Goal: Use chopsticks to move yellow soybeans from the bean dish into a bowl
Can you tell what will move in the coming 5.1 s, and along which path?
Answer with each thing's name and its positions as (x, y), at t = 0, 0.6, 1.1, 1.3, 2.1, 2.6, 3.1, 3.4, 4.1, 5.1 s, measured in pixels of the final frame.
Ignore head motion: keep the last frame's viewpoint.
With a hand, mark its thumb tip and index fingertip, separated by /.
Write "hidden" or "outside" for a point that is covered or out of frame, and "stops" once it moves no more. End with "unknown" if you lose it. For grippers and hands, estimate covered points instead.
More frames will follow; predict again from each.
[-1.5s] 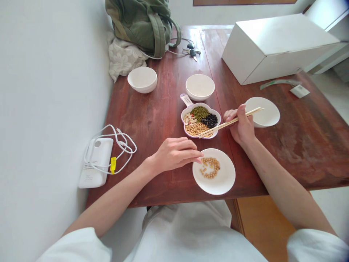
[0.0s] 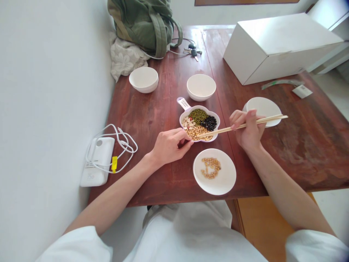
wooden chopsticks: (242, 126) (249, 126) (252, 122) (252, 122) (249, 125) (251, 127) (252, 127) (251, 127) (246, 125) (248, 122)
white bowl with soybeans: (215, 171) (215, 171) (219, 173) (219, 173) (209, 167) (208, 164) (207, 162) (205, 164) stops
left hand: (191, 141)/(187, 144) (189, 150)/(193, 149) (201, 183)/(209, 159) (203, 190)/(203, 165) (199, 185)/(190, 159) (197, 174)/(189, 157) (196, 166)/(192, 154) (195, 179)/(191, 153) (193, 183)/(190, 154) (190, 184)/(189, 153)
right hand: (254, 110)/(234, 130) (254, 111)/(237, 133) (265, 103)/(247, 128) (263, 103)/(246, 128) (259, 106)/(242, 131) (256, 108)/(245, 134) (261, 108)/(247, 133) (258, 107)/(247, 133) (247, 107)/(244, 131) (252, 107)/(238, 126)

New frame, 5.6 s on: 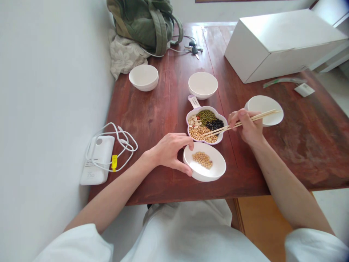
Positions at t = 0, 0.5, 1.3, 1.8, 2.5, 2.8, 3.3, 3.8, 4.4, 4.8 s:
wooden chopsticks: (240, 123) (248, 119) (247, 121) (250, 120) (244, 122) (247, 121) (248, 120) (242, 123) (250, 119) (246, 121)
right hand: (241, 111)/(231, 128) (264, 99)/(247, 123) (249, 105)/(238, 126) (266, 99)/(247, 123) (249, 107)/(236, 127) (264, 100)/(245, 124) (264, 101)/(245, 123) (248, 108)/(234, 127) (263, 99)/(247, 122) (253, 105)/(239, 126)

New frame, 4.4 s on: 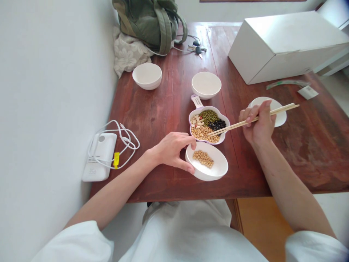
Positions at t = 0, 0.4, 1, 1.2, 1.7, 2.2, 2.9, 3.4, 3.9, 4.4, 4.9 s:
wooden chopsticks: (253, 119) (250, 122) (251, 121) (252, 121) (247, 122) (246, 123) (248, 121) (247, 122) (247, 123) (249, 121) (246, 122)
right hand: (268, 100)/(251, 123) (257, 105)/(242, 127) (268, 100)/(250, 124) (269, 101)/(249, 124) (257, 105)/(241, 126) (265, 101)/(246, 125) (260, 104)/(242, 126) (268, 101)/(248, 125) (257, 106)/(240, 127) (265, 99)/(248, 123) (262, 101)/(246, 125)

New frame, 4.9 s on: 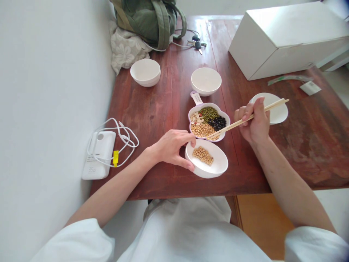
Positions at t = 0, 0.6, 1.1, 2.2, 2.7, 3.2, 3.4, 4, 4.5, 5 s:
wooden chopsticks: (247, 119) (247, 120) (249, 119) (270, 117) (256, 119) (244, 120) (241, 122) (250, 120) (249, 118) (239, 118)
right hand: (264, 97)/(246, 121) (266, 98)/(246, 123) (267, 99)/(245, 122) (285, 96)/(261, 124) (270, 101)/(247, 125) (254, 107)/(236, 125) (246, 109)/(233, 125) (253, 107)/(239, 126) (266, 98)/(248, 122) (259, 97)/(242, 120)

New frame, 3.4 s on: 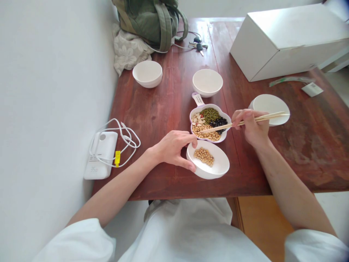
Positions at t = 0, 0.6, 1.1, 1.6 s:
wooden chopsticks: (242, 123) (252, 121) (250, 120) (241, 120)
left hand: (198, 173)/(193, 150) (196, 177)/(193, 149) (196, 178)/(193, 150) (192, 179)/(191, 149)
right hand: (248, 110)/(234, 127) (255, 108)/(240, 127) (267, 99)/(249, 123) (260, 98)/(243, 121)

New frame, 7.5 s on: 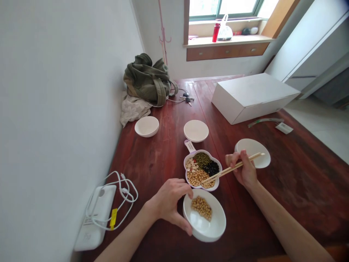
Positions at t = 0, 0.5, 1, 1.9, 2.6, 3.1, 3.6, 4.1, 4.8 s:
wooden chopsticks: (232, 168) (229, 172) (227, 171) (225, 171) (224, 172) (232, 168) (231, 171) (234, 171) (245, 170)
left hand: (192, 248)/(189, 201) (193, 246)/(191, 201) (194, 246)/(191, 201) (194, 245)/(191, 200) (195, 244)/(191, 201) (195, 244)/(191, 201) (195, 244)/(192, 201) (195, 244)/(192, 200) (196, 240)/(192, 200)
right hand: (242, 150)/(232, 168) (238, 161)/(225, 171) (229, 163)/(224, 172) (230, 160)/(225, 172) (230, 165)/(224, 173) (238, 160)/(231, 169) (237, 163)/(227, 174) (245, 154)/(233, 173) (254, 159)/(239, 175)

